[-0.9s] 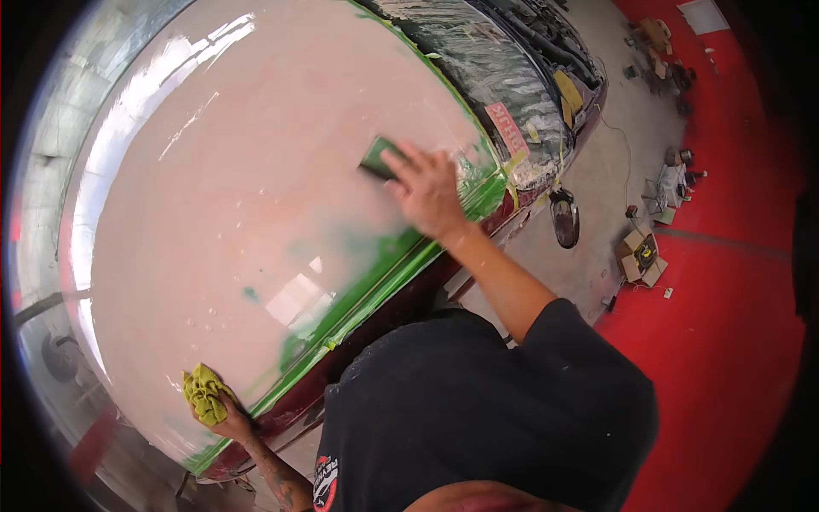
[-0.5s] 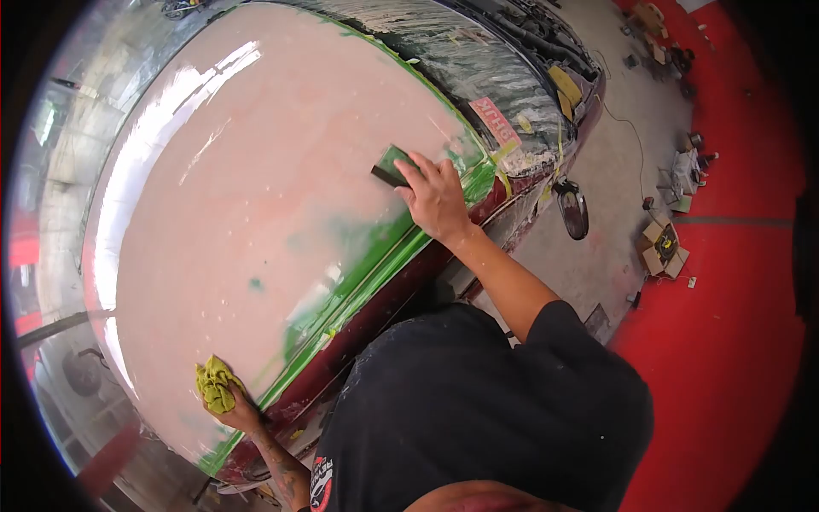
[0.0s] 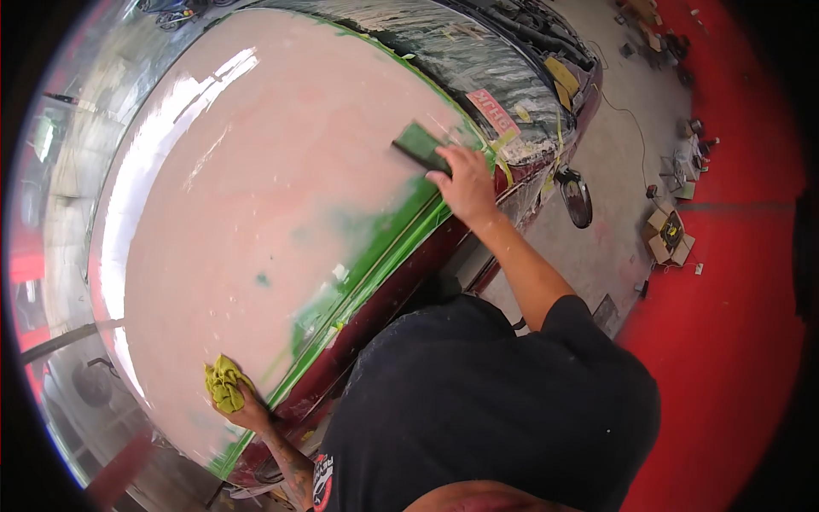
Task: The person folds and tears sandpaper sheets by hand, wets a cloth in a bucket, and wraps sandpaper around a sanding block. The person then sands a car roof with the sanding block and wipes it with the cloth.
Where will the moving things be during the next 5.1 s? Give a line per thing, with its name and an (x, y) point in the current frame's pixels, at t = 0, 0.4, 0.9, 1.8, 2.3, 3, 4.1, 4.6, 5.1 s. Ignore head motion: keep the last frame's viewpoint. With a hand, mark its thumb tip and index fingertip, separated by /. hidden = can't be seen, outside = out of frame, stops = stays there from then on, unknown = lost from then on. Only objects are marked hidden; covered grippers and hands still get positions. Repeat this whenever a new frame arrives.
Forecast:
green and black sanding block: (422, 148) (419, 156) (445, 133) (455, 134) (456, 121) (444, 135) (412, 156) (448, 128) (446, 146)
right hand: (431, 175)/(440, 147) (441, 165)/(449, 145) (450, 158)/(460, 141) (463, 152)/(473, 136) (460, 142)/(469, 128) (453, 159)/(461, 138) (425, 182)/(428, 162) (456, 151)/(463, 132) (456, 169)/(464, 150)

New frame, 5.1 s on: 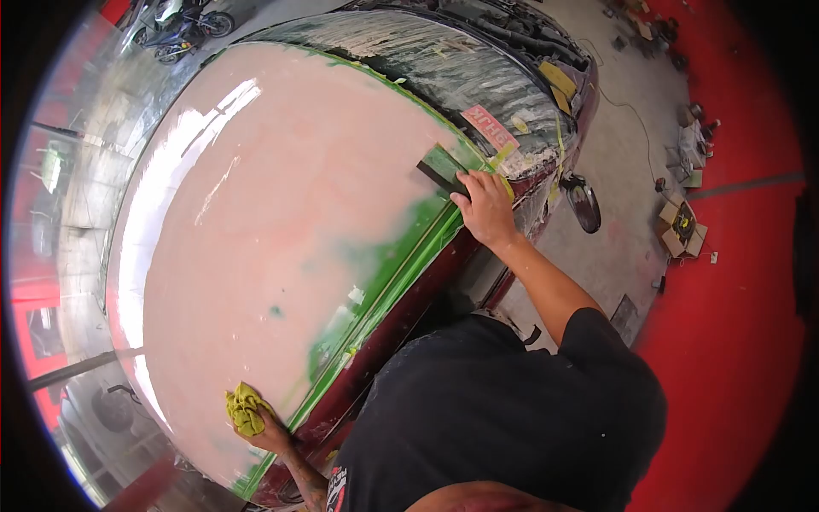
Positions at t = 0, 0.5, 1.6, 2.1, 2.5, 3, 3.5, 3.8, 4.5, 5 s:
green and black sanding block: (443, 169) (444, 146) (385, 227) (442, 137) (415, 117) (412, 119) (298, 60) (352, 158) (299, 78) (315, 153)
right hand: (455, 191)/(461, 172) (455, 168)/(461, 150) (402, 251)/(393, 231) (452, 167)/(454, 144) (425, 133)/(428, 113) (426, 135)/(424, 114) (303, 70)/(308, 58) (375, 173)/(354, 154) (307, 88)/(303, 75) (343, 158)/(313, 150)

